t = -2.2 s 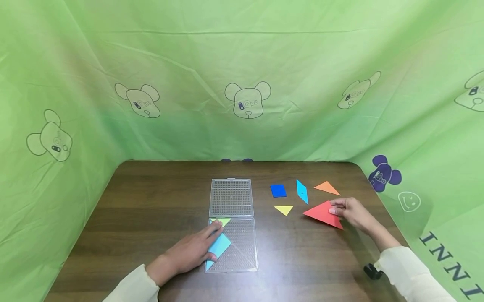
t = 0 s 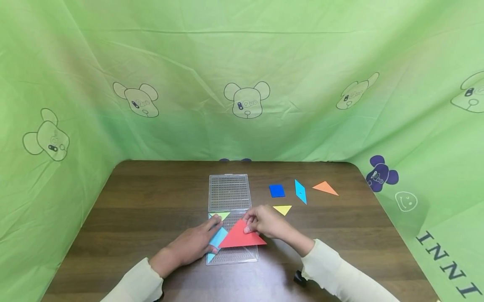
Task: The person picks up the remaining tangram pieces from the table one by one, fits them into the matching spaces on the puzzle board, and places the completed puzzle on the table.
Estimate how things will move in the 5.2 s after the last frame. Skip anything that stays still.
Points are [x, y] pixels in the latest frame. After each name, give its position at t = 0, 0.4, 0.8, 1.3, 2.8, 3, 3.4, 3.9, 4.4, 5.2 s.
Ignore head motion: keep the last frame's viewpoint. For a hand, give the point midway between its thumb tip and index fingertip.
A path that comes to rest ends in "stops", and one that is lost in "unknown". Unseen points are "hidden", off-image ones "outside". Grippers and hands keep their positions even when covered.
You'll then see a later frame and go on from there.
large red tangram triangle: [242, 237] [237, 247] [234, 251] stops
right hand: [248, 231] [243, 241] [241, 245] [241, 248] [240, 249] [240, 248] [247, 241] [302, 184] [305, 188] [305, 188]

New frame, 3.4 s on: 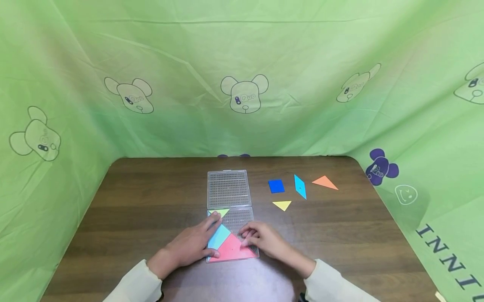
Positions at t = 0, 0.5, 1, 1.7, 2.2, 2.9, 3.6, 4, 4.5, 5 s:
cyan tangram parallelogram: [300, 187] [300, 187] [300, 186] [301, 186] [304, 185] [297, 181] [275, 187] [262, 194] [253, 208] [248, 223]
right hand: [246, 239] [301, 180] [305, 184] [304, 183] [309, 180] [303, 175] [281, 180] [268, 188] [256, 202] [250, 215]

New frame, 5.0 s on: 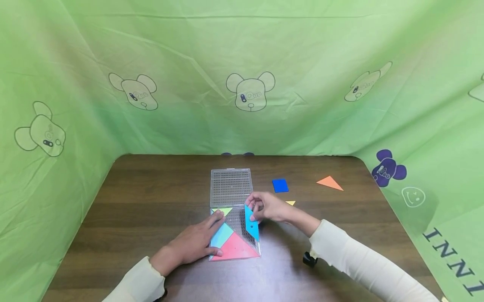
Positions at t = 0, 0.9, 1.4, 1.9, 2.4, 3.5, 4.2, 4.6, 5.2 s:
cyan tangram parallelogram: [252, 223] [250, 233] stops
right hand: [253, 215] [251, 225] [251, 224] [251, 226] [251, 226] [252, 233] [254, 230] [275, 191] [281, 186]

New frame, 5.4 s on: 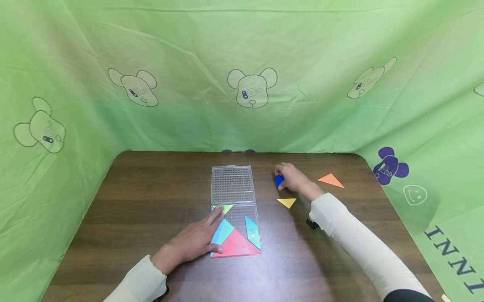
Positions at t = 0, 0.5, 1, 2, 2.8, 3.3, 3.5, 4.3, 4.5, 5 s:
dark blue tangram square: [281, 181] [282, 183] [274, 187] [243, 208] [238, 213] [235, 214] stops
right hand: [283, 183] [286, 179] [282, 183] [253, 206] [247, 212] [244, 215] [243, 215] [237, 214] stops

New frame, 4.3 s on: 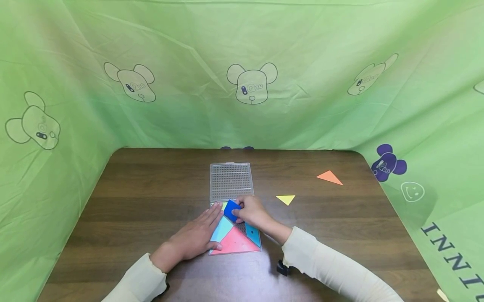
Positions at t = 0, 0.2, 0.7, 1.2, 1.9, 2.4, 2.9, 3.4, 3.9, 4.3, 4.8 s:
small yellow tangram triangle: [287, 199] [287, 199] [287, 199] [287, 199] [287, 199] [287, 199] [287, 199] [287, 199] [286, 198] [286, 199] [277, 202]
right hand: [236, 212] [235, 210] [235, 210] [235, 208] [236, 209] [236, 209] [251, 203] [287, 198] [289, 201] [293, 199] [283, 202]

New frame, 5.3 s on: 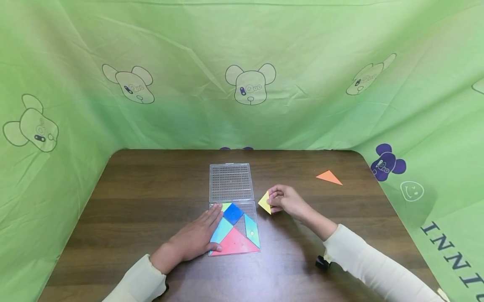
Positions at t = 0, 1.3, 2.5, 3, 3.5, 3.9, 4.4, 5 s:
small yellow tangram triangle: [266, 202] [244, 216] [241, 225] stops
right hand: [272, 201] [249, 214] [246, 223] [246, 223] [246, 223] [246, 223] [245, 223] [272, 193]

